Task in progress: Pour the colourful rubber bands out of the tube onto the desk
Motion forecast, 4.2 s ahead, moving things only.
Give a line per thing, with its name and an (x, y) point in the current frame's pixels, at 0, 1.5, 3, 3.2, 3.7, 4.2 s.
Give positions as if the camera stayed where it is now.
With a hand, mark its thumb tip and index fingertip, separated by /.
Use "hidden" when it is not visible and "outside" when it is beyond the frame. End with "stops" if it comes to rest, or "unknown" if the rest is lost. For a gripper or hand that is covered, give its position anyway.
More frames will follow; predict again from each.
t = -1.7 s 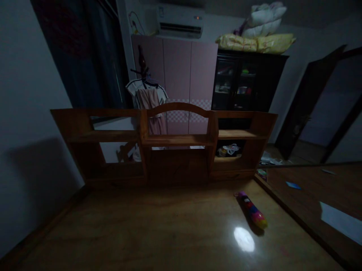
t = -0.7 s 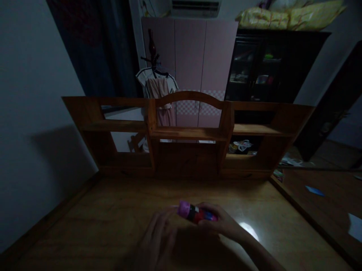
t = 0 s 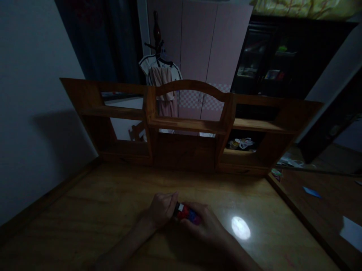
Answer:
clear plastic tube: (189, 215) (195, 202) (198, 195) (198, 195) (196, 195) (189, 181)
purple tube cap with loop: (171, 207) (179, 191) (179, 194) (179, 192) (165, 191) (137, 185)
bunch of colourful rubber bands: (189, 215) (194, 202) (199, 195) (199, 194) (196, 194) (189, 181)
left hand: (176, 198)/(177, 204) (181, 194)/(184, 187) (180, 192)/(182, 188) (183, 200)/(184, 188) (167, 181)/(167, 194) (145, 183)/(140, 188)
right hand: (184, 223)/(181, 209) (192, 208)/(191, 197) (197, 198)/(200, 193) (198, 198)/(200, 193) (196, 199)/(198, 192) (190, 180)/(190, 179)

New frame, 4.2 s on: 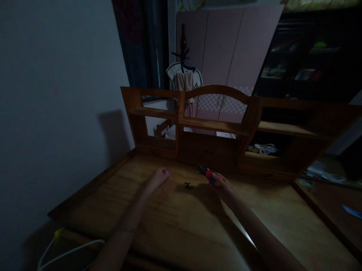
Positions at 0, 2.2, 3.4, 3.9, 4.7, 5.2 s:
clear plastic tube: (210, 176) (160, 155) (152, 154) (158, 149) (152, 145) (151, 146)
purple tube cap with loop: (166, 173) (159, 187) stops
bunch of colourful rubber bands: (210, 176) (160, 155) (152, 153) (158, 148) (153, 144) (151, 146)
left hand: (174, 172)/(168, 176) (140, 159)/(142, 159) unknown
right hand: (214, 174)/(212, 174) (159, 154)/(165, 151) (149, 158)/(151, 146) (154, 147)/(160, 138) (152, 146)/(156, 134) (150, 149)/(151, 139)

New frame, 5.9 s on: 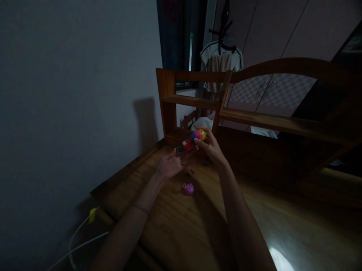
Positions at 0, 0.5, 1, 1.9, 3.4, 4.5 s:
clear plastic tube: (191, 142) (192, 141) (194, 143) (188, 145) (188, 141) (195, 148)
bunch of colourful rubber bands: (191, 142) (193, 141) (194, 143) (188, 144) (188, 141) (195, 148)
left hand: (178, 148)/(190, 145) (177, 149)/(181, 150) (180, 154)/(180, 153) (177, 157)/(176, 155) (178, 148)/(186, 145) (184, 161)/(183, 160)
right hand: (197, 140)/(199, 129) (198, 139)/(200, 130) (198, 143)/(200, 133) (187, 147)/(189, 131) (189, 144)/(192, 133) (198, 145)/(200, 135)

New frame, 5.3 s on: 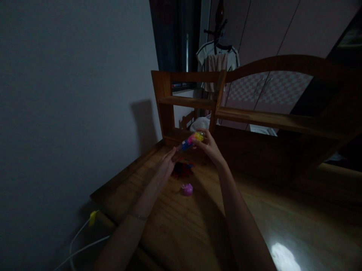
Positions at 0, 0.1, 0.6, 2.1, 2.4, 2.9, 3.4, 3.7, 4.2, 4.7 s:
clear plastic tube: (191, 141) (189, 141) (184, 145) (190, 143) (187, 146) (183, 148) (188, 144) (187, 143) (184, 145) (192, 140)
bunch of colourful rubber bands: (191, 141) (189, 141) (184, 144) (189, 146) (186, 151) (181, 156) (184, 171) stops
right hand: (195, 141)/(197, 131) (190, 144)/(192, 134) (185, 150)/(184, 136) (188, 144)/(193, 129) (186, 147)/(188, 136) (183, 150)/(184, 138) (188, 141)/(194, 134) (186, 142)/(192, 135) (182, 146)/(185, 139) (195, 139)/(199, 130)

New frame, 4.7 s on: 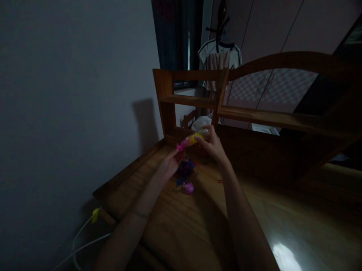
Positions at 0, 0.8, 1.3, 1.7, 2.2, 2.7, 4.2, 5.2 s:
clear plastic tube: (193, 139) (193, 146) (192, 140) (187, 141) (184, 143) (188, 140) (187, 147) (252, 173)
left hand: (178, 150)/(181, 148) (182, 159)/(181, 157) (177, 149)/(179, 150) (170, 146)/(179, 146) (180, 151)/(183, 146) (175, 147)/(183, 145) (174, 153)/(176, 153) (175, 154)/(178, 155)
right hand: (196, 137)/(201, 128) (192, 142)/(195, 133) (192, 138)/(196, 131) (186, 143)/(189, 134) (184, 147)/(185, 136) (190, 143)/(193, 132) (185, 149)/(188, 138) (267, 175)/(254, 179)

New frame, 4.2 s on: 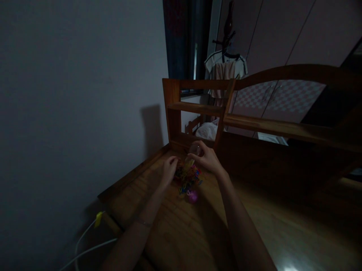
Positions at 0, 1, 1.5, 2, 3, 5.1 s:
clear plastic tube: (192, 154) (260, 186) (295, 213) (347, 254) (247, 239) outside
purple tube cap with loop: (192, 196) (192, 196) (192, 196) (192, 196) (194, 200) outside
left hand: (178, 160)/(180, 160) (179, 161)/(182, 162) (213, 194)/(217, 193) outside (198, 204)/(197, 195) outside/(228, 248)
right hand: (190, 156)/(193, 145) (275, 189)/(262, 192) unknown

